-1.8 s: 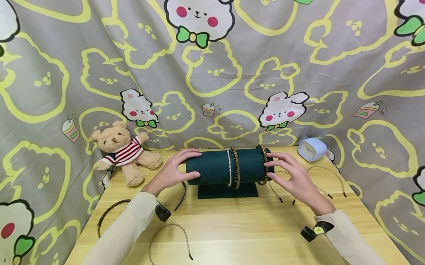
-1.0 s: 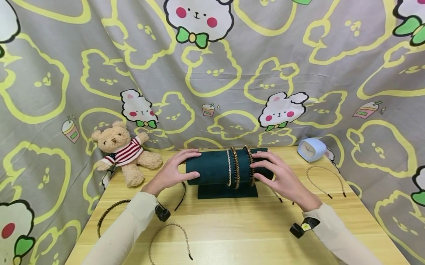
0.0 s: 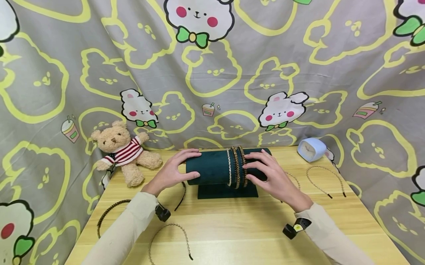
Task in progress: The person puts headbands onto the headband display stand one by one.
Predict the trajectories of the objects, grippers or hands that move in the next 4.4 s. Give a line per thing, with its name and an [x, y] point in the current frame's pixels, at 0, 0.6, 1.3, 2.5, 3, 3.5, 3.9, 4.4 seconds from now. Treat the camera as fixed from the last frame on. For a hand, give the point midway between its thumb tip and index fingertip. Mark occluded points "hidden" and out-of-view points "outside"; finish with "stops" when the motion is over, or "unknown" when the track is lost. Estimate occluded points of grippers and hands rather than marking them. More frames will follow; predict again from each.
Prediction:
thin pale beaded headband: [285, 185] [285, 185] [285, 185] [288, 185] [290, 188] [289, 187] [288, 182] [287, 174]
right hand: [246, 174] [279, 158] [300, 165] [298, 179] [302, 180] [303, 180] [304, 176] [299, 170]

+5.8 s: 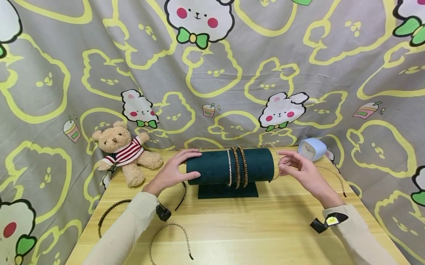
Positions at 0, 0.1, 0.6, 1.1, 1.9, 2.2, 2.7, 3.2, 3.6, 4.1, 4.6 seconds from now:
thin pale beaded headband: [276, 163] [273, 163] [270, 163] [270, 164] [262, 165] [258, 165] [254, 165] stops
right hand: [280, 161] [278, 162] [272, 164] [272, 166] [264, 168] [260, 169] [256, 172] [253, 173] [253, 172] [281, 158] [304, 158]

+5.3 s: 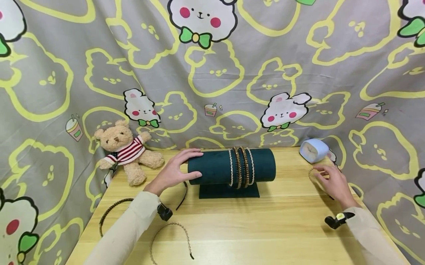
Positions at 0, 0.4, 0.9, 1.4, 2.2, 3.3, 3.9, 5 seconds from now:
thin beige beaded headband: [327, 181] [328, 181] [326, 183] [315, 184] [308, 181] [296, 168] [285, 158] [273, 162]
right hand: [317, 172] [314, 179] [312, 186] [304, 192] [296, 189] [295, 171] [294, 162] [278, 167]

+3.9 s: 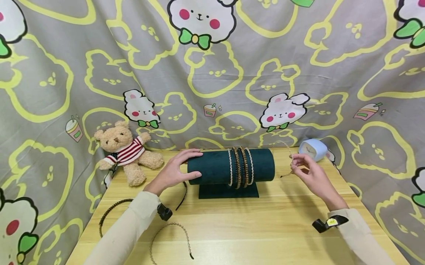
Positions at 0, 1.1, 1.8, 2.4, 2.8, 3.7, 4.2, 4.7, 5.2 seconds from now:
thin beige beaded headband: [284, 158] [272, 161] [266, 163] [263, 164] [259, 165] stops
right hand: [293, 162] [277, 167] [272, 171] [265, 173] [261, 172] [257, 173] [258, 172] [263, 170] [269, 166]

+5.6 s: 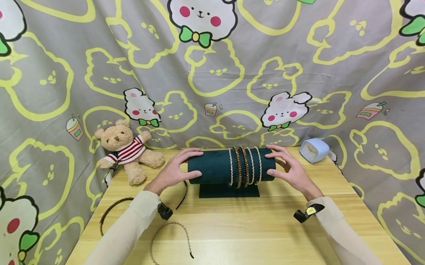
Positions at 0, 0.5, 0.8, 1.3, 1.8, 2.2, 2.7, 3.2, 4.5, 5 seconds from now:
dark brown toothed headband: [116, 212] [116, 212] [116, 212] [116, 212] [116, 212] [116, 212] [116, 212] [119, 217] [112, 220] [110, 223]

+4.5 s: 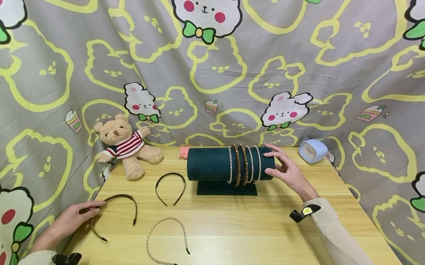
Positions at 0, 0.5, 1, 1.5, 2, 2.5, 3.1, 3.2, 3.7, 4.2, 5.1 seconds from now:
dark brown toothed headband: [113, 214] [111, 218] [110, 217] [111, 213] [108, 204] [114, 192] [131, 178] [136, 176] [151, 170] [170, 165] [187, 166]
left hand: [100, 207] [96, 209] [95, 208] [92, 205] [91, 195] [98, 183] [124, 173] [128, 171] [147, 165] [167, 160] [188, 157]

